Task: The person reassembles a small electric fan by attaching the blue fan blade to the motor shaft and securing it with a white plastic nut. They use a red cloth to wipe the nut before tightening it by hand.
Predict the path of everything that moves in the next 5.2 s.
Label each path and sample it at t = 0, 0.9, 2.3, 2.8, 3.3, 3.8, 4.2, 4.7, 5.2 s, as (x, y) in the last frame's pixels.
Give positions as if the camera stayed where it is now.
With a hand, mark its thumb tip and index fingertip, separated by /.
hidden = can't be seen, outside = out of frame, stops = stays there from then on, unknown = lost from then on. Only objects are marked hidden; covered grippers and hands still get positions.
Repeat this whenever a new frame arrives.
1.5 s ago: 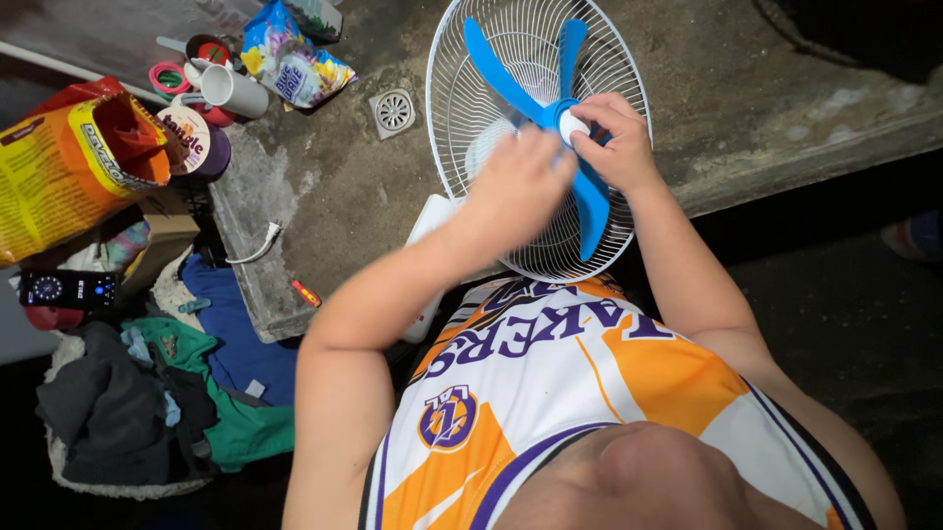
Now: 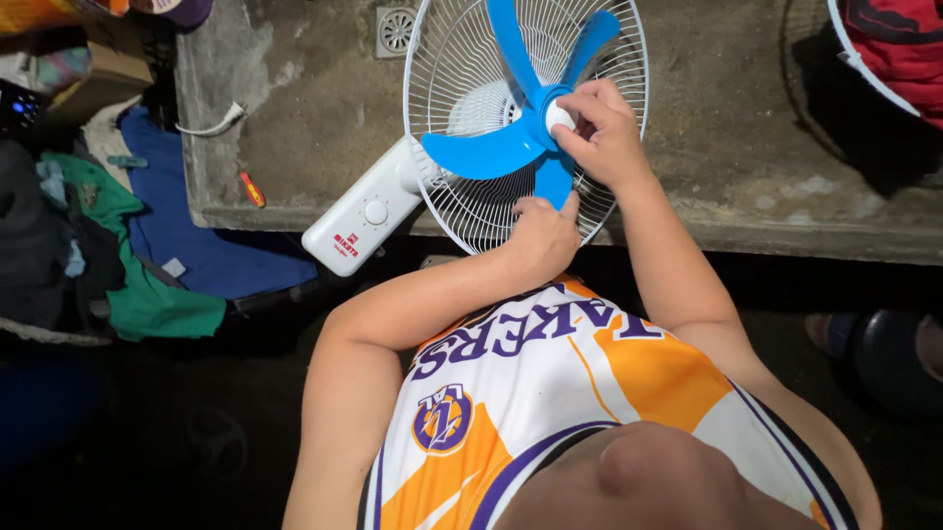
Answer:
blue fan blade: (542, 121) (543, 120) (552, 120) (551, 118) (554, 115) (556, 113) (558, 115) (575, 119) (594, 136)
white plastic nut: (560, 116) (562, 116) (570, 113) (570, 110) (573, 109) (572, 111) (576, 112) (596, 121) (619, 130)
white electric fan body with rear grille: (508, 130) (506, 134) (517, 129) (518, 128) (520, 125) (521, 125) (522, 128) (534, 132) (554, 152)
left hand: (560, 239)/(557, 219) (530, 237)/(525, 222) (496, 160)/(500, 143) (491, 148)/(502, 124) (494, 122)/(505, 98) (492, 105)/(509, 79) (489, 110)/(514, 76) (552, 210)/(559, 176) (559, 232)/(562, 207)
right hand: (555, 130)/(559, 105) (558, 128)/(562, 104) (567, 125)/(572, 98) (567, 125)/(571, 98) (570, 124)/(572, 96) (571, 127)/(573, 99) (571, 135)/(587, 86) (597, 143)/(615, 107) (610, 132)/(627, 128)

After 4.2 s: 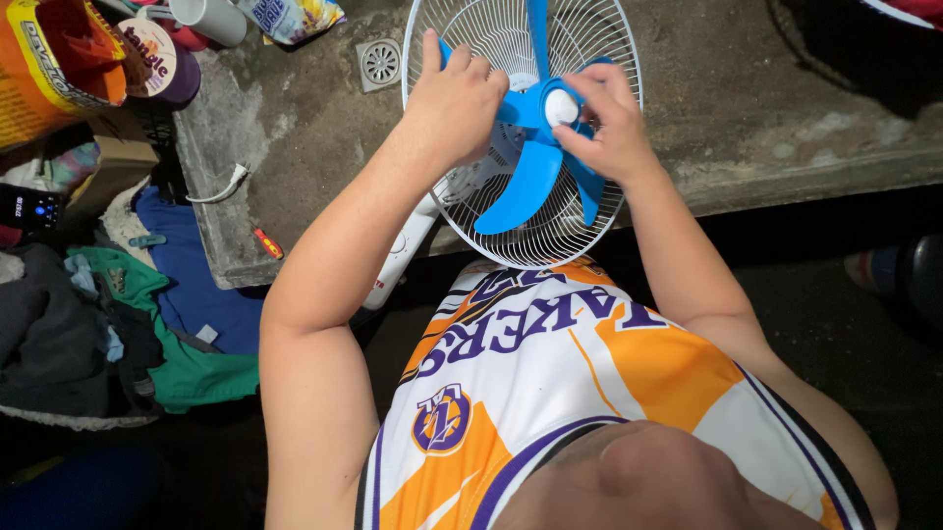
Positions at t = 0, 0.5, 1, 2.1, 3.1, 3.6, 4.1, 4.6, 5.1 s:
blue fan blade: (542, 113) (560, 117) (581, 128) (583, 124) (578, 120) (573, 126) (572, 125) (571, 124) (566, 140)
white plastic nut: (560, 107) (581, 112) (607, 116) (605, 118) (599, 112) (594, 118) (590, 121) stops
white electric fan body with rear grille: (508, 132) (521, 135) (544, 150) (544, 146) (538, 142) (533, 140) (533, 141) stops
left hand: (473, 121)/(492, 83) (551, 210)/(553, 176) (563, 229)/(562, 204) (559, 232)/(555, 216) (555, 230)/(551, 219) (554, 236)/(550, 223) (547, 229)/(542, 222) (537, 223)/(533, 217) (520, 197)/(522, 187)
right hand: (559, 130)/(566, 80) (586, 133)/(598, 95) (597, 120)/(615, 112) (601, 137)/(605, 105) (589, 120)/(600, 96) (587, 131)/(592, 102) (587, 139)/(585, 106) (589, 139)/(584, 108) (588, 143)/(581, 113)

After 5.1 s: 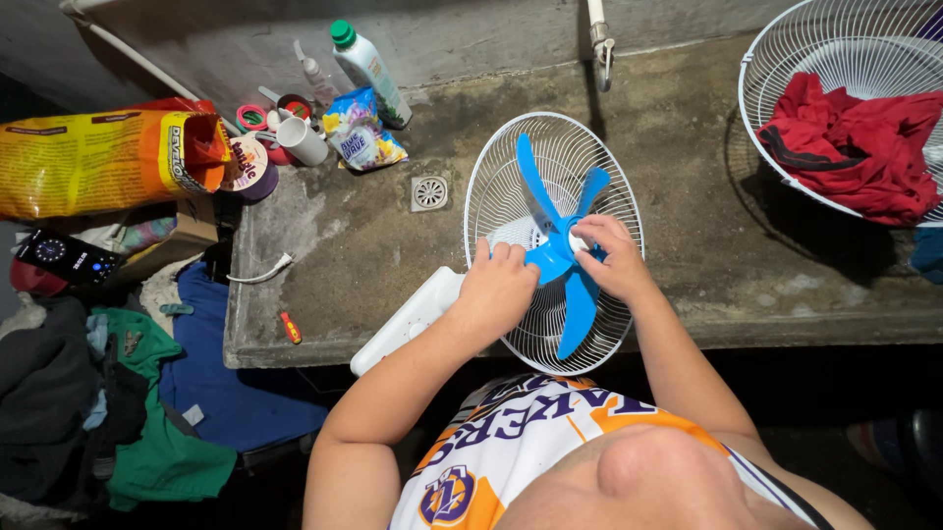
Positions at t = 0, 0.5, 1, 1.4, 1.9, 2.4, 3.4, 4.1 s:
left hand: (522, 285)/(524, 278) (520, 288)/(522, 283) (534, 306)/(533, 300) (532, 306)/(532, 301) (528, 299)/(527, 295) (521, 290)/(520, 286) (514, 274)/(516, 274) (515, 275)/(515, 272)

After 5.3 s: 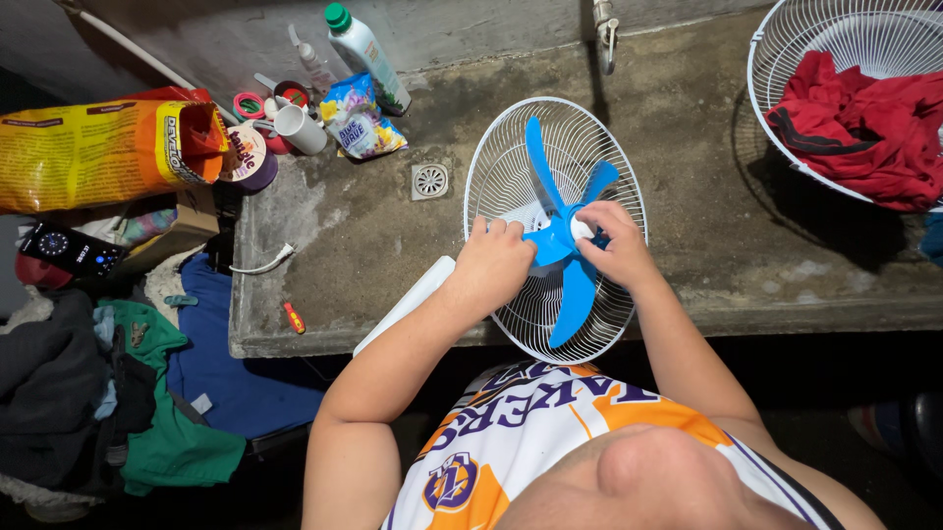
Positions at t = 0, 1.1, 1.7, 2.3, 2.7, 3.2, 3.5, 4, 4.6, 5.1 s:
right hand: (580, 241)/(578, 216) (580, 246)/(576, 226) (575, 250)/(576, 243) (578, 255)/(578, 252) (582, 255)/(581, 252) (594, 233)/(597, 233) (587, 226)/(592, 220) (576, 225)/(578, 219) (573, 236)/(571, 234) (577, 241)/(610, 190)

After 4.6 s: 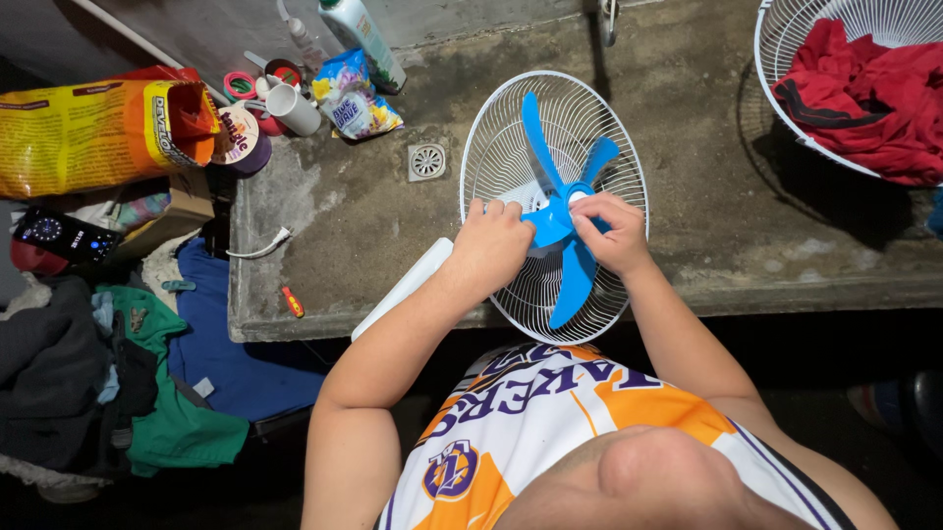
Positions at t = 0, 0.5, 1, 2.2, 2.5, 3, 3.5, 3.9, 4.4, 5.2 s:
blue fan blade: (563, 215) (565, 214) (566, 205) (575, 208) stops
white electric fan body with rear grille: (532, 215) (532, 215) (533, 208) (544, 212) (543, 211) (545, 210) (544, 208) (545, 208) (548, 210) (553, 213)
left hand: (515, 245)/(516, 240) (515, 244)/(516, 239) (534, 253)/(540, 230) (558, 283)/(564, 269) (550, 257)/(552, 248) (549, 262)/(548, 253) (545, 259)/(545, 251) (543, 249)/(540, 246) (542, 240)/(539, 226) (544, 214)/(544, 202)
right hand: (578, 218)/(577, 216) (582, 222)/(618, 168) (587, 217)/(614, 165) (590, 199)/(598, 193) (587, 199)/(597, 194) (582, 203)/(594, 198) (584, 210)/(593, 196) (584, 213)/(593, 196) (586, 215)/(594, 195) (590, 221)/(596, 197)

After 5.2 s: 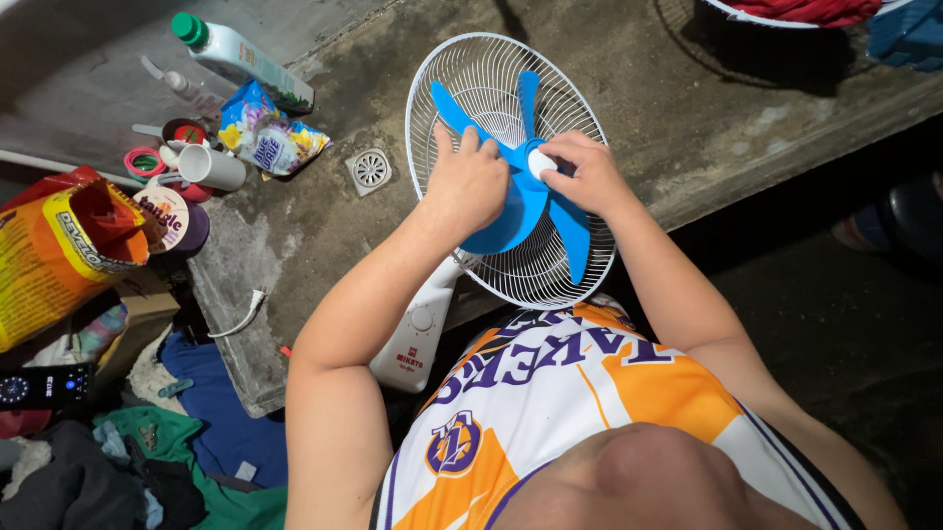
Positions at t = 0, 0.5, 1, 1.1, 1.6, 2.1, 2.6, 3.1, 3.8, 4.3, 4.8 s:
left hand: (492, 187)/(490, 174) (489, 178)/(487, 166) (501, 181)/(500, 166) (514, 185)/(512, 168) (585, 286)/(583, 269) (574, 295)/(569, 277) (555, 285)/(547, 275) (527, 259)/(522, 256) (490, 208)/(486, 206) (480, 170)/(477, 173) (475, 146)/(471, 148)
right hand: (544, 175)/(541, 148) (549, 178)/(542, 154) (550, 180)/(543, 155) (554, 174)/(551, 145) (551, 160)/(562, 153) (550, 167)/(556, 154) stops

